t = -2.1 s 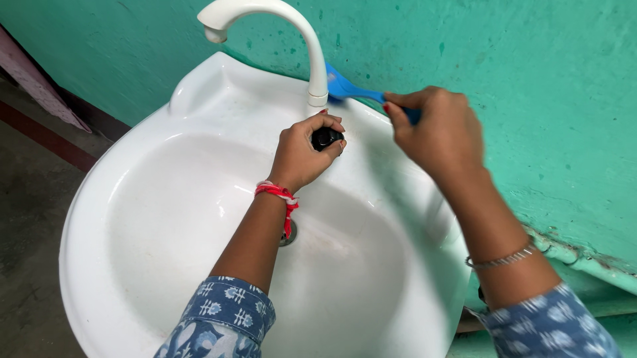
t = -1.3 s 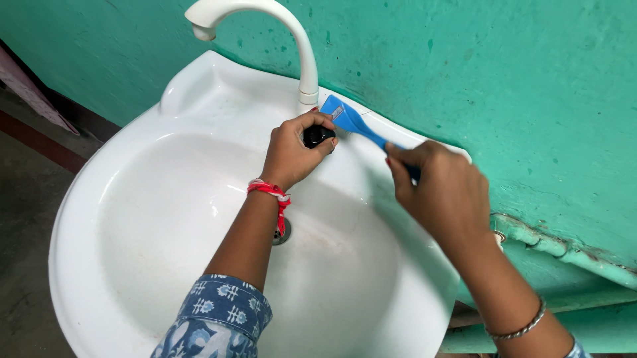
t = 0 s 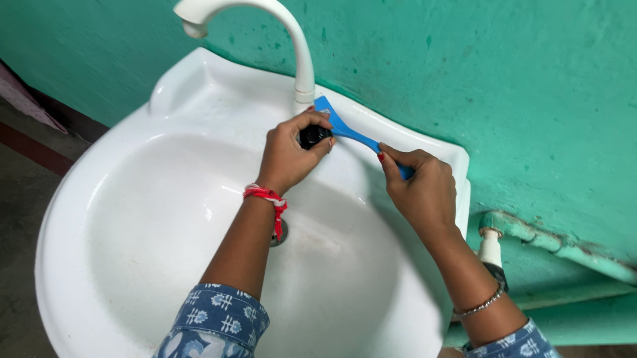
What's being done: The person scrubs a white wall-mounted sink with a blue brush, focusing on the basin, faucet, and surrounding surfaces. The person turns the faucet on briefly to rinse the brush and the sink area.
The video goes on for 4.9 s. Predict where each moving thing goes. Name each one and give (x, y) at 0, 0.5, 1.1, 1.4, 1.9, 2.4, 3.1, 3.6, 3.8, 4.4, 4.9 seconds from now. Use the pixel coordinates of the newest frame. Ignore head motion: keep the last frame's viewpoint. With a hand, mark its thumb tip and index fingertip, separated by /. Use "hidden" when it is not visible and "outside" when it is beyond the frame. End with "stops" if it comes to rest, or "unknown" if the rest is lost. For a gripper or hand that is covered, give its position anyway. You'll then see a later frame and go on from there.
blue scrub brush: (360, 138) (377, 144) (372, 140) (388, 149) (389, 150) (385, 144) (393, 153) (418, 166) (381, 155) (371, 157) (387, 156)
right hand: (390, 159)/(392, 150) (401, 163)/(405, 154) (395, 159)/(398, 151) (412, 169)/(419, 160) (414, 174)/(420, 162) (408, 166)/(415, 153) (413, 173)/(420, 163) (434, 189)/(444, 172) (402, 180)/(409, 163) (394, 181)/(401, 168) (409, 181)/(416, 166)

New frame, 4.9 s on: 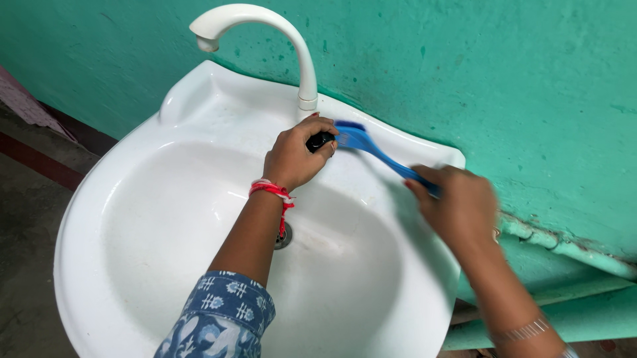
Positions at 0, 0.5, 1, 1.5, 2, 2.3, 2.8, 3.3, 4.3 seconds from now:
blue scrub brush: (385, 159) (404, 163) (434, 149) (446, 143) (423, 137) (419, 136) (377, 147) (387, 169) (391, 173)
right hand: (407, 182)/(413, 168) (424, 186)/(433, 171) (450, 171)/(459, 157) (472, 160)/(477, 147) (451, 157)/(460, 142) (440, 154)/(448, 139) (390, 172)/(400, 154) (404, 192)/(411, 178) (419, 184)/(420, 180)

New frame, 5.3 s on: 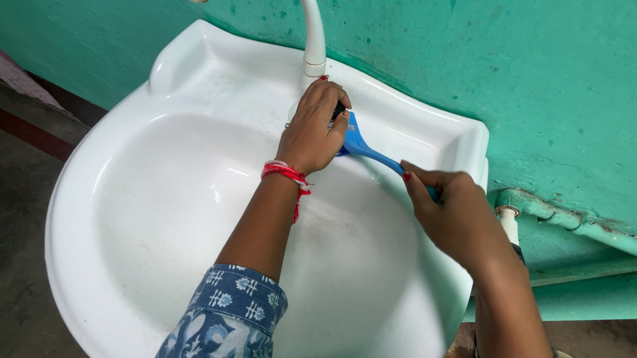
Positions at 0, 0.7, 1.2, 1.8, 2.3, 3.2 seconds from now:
blue scrub brush: (382, 158) (367, 151) (364, 155) (391, 145) (431, 149) (439, 148)
right hand: (407, 181)/(404, 176) (399, 173)/(394, 184) (400, 176)/(401, 186) (421, 159)/(424, 168) (463, 168)/(468, 169) (462, 172)/(466, 159)

